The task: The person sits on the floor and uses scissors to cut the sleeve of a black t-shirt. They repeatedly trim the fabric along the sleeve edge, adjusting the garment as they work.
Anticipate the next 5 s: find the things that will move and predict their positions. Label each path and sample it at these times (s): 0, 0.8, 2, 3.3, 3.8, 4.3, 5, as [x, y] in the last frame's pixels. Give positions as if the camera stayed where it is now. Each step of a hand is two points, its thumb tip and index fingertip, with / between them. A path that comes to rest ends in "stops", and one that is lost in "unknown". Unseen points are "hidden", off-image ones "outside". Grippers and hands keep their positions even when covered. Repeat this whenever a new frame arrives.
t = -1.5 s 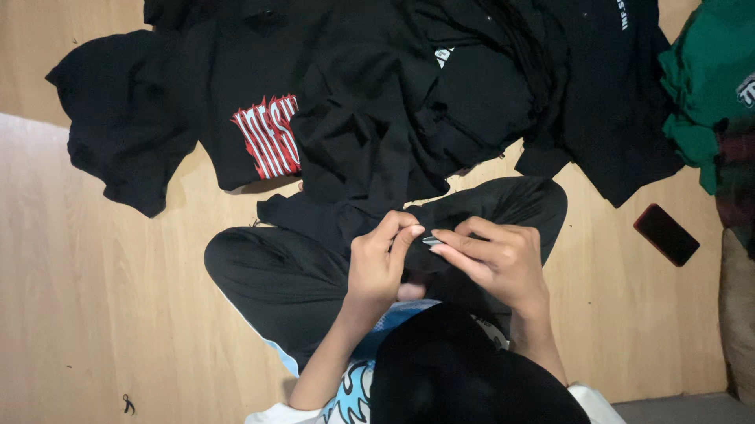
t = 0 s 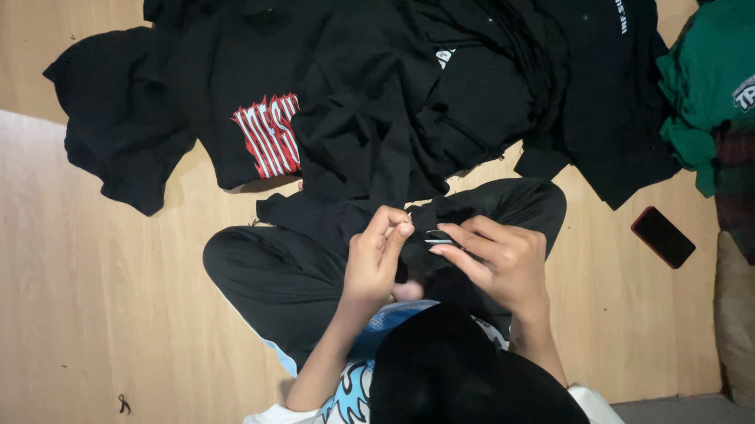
small black thread scissors: [442, 238] [443, 238] [475, 238] [455, 253] [463, 252] [468, 252] [504, 241]
left hand: [407, 229]/[410, 241] [409, 232]/[413, 241] [400, 222]/[381, 211] [404, 226]/[400, 215] [388, 219]/[384, 214] [375, 221]/[368, 220] [390, 224]/[388, 216]
right hand: [439, 252]/[443, 236] [438, 250]/[443, 241] [439, 233]/[434, 232] [422, 262]/[430, 260] [426, 262]/[432, 252] [436, 251]/[434, 253] [463, 227]/[466, 241]

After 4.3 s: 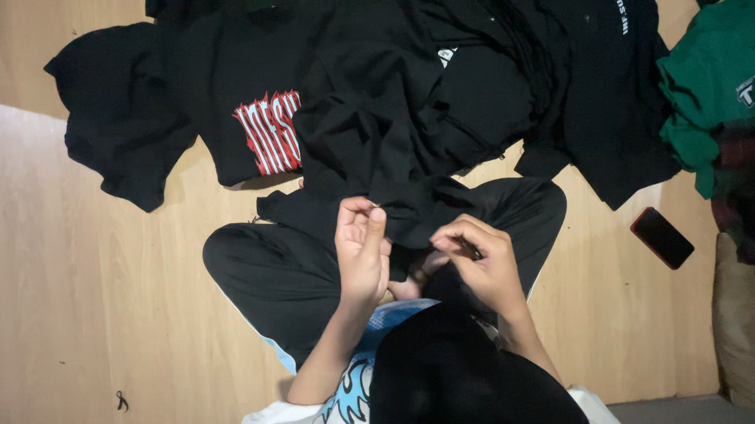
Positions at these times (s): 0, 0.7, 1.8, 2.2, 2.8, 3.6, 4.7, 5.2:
small black thread scissors: [468, 249] [505, 237] [505, 214] [469, 230] [485, 224] [494, 206] [478, 215] [475, 232]
left hand: [376, 217]/[369, 217] [391, 220]/[388, 213] [416, 238]/[421, 204] [392, 224]/[406, 205] [401, 225]/[414, 221] [385, 226]/[388, 235] [452, 256]/[437, 248] [411, 218]/[415, 236]
right hand: [436, 248]/[434, 249] [463, 224]/[466, 238] [488, 196]/[473, 217] [435, 239]/[438, 231] [437, 236]/[451, 210] [474, 210]/[465, 229] [452, 225]/[450, 223] [431, 245]/[452, 243]

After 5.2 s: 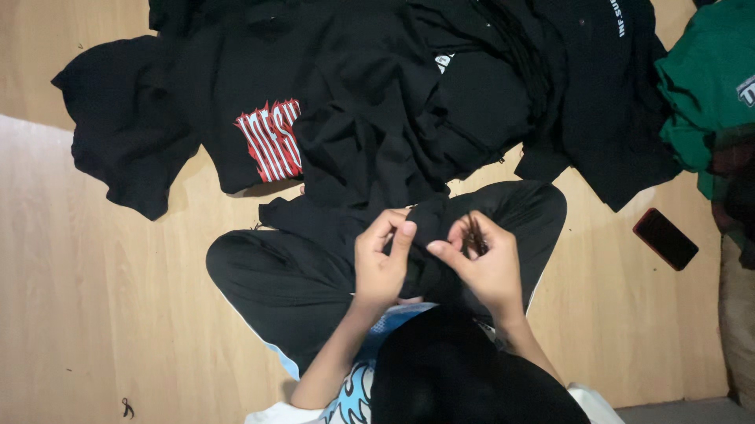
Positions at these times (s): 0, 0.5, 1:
small black thread scissors: [474, 236] [486, 223] hidden
left hand: [410, 224]/[414, 241] [365, 221]/[386, 232] [362, 218]/[382, 230]
right hand: [431, 249]/[452, 248] [467, 227]/[465, 229] [463, 228]/[462, 236]

